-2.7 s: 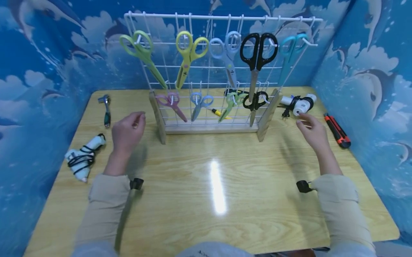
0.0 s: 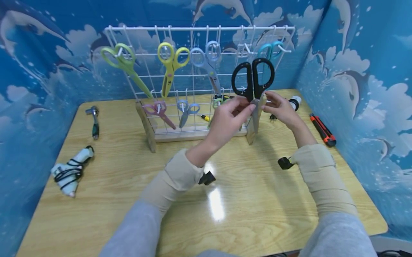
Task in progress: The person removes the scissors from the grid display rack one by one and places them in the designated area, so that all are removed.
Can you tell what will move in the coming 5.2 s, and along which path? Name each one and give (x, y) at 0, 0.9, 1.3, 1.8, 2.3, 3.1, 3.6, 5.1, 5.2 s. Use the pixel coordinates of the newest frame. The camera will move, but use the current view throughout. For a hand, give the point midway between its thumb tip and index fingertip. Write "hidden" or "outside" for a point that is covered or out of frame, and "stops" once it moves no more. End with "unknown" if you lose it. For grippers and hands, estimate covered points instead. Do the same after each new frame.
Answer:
large black-handled scissors: (254, 96) (249, 165) (254, 173) (258, 176) stops
light blue scissors: (210, 68) (210, 68) (210, 68) (210, 68) (210, 68) (210, 68) (210, 68) (219, 86) (221, 97)
left hand: (253, 107) (249, 170) (255, 178) (258, 180) (259, 180) (247, 140) (208, 82) (220, 94) (222, 105)

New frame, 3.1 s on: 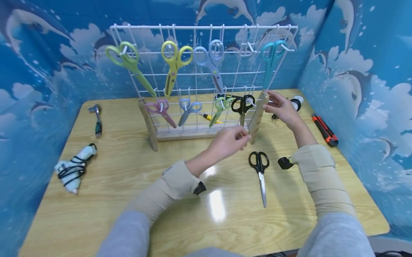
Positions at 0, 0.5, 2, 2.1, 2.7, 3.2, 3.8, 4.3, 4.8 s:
light blue scissors: (213, 67) (213, 67) (222, 85) (224, 96) (229, 157) (232, 168) (241, 171) stops
left hand: (249, 139) (211, 81) (223, 93) (224, 104) (228, 159) (231, 170) (240, 173) (240, 174) (238, 162)

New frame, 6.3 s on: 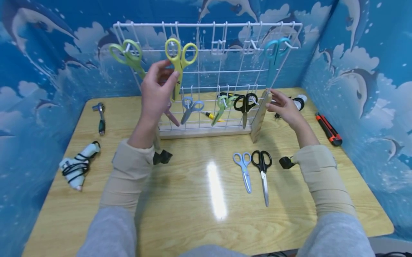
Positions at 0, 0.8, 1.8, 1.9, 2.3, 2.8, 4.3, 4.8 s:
yellow scissors: (180, 68) (185, 77) (213, 159) (215, 164) (220, 170) (224, 171) stops
left hand: (175, 67) (185, 80) (213, 158) (214, 163) (220, 173) (223, 172) (159, 94) (131, 73)

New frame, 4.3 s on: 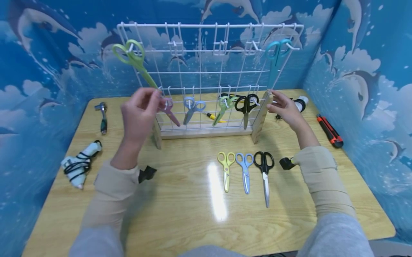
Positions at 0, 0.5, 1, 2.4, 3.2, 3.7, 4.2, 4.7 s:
light green scissors: (139, 66) (139, 66) (139, 68) (150, 108) (192, 160) (198, 167) (204, 169) (209, 170)
left hand: (161, 94) (134, 73) (138, 73) (151, 110) (190, 160) (196, 169) (203, 171) (207, 173)

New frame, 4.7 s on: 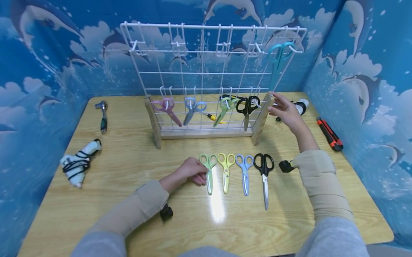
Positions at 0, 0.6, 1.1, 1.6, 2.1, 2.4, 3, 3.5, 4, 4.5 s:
turquoise scissors: (277, 64) (277, 64) (277, 64) (277, 64) (276, 67) (282, 67) (287, 85) (235, 111) (192, 141) (185, 165)
left hand: (207, 174) (208, 163) (248, 119) (272, 77) (277, 71) (283, 70) (285, 87) (234, 114) (191, 141) (184, 162)

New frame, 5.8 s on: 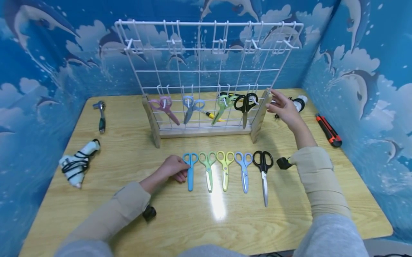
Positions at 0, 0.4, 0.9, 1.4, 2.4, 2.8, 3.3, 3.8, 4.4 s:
periwinkle blue scissors: (191, 109) (191, 109) (191, 109) (190, 110) (195, 115) (187, 127) (171, 149) (167, 165) (171, 168)
left hand: (188, 169) (188, 165) (187, 125) (188, 114) (194, 116) (187, 127) (171, 148) (165, 163) (169, 167)

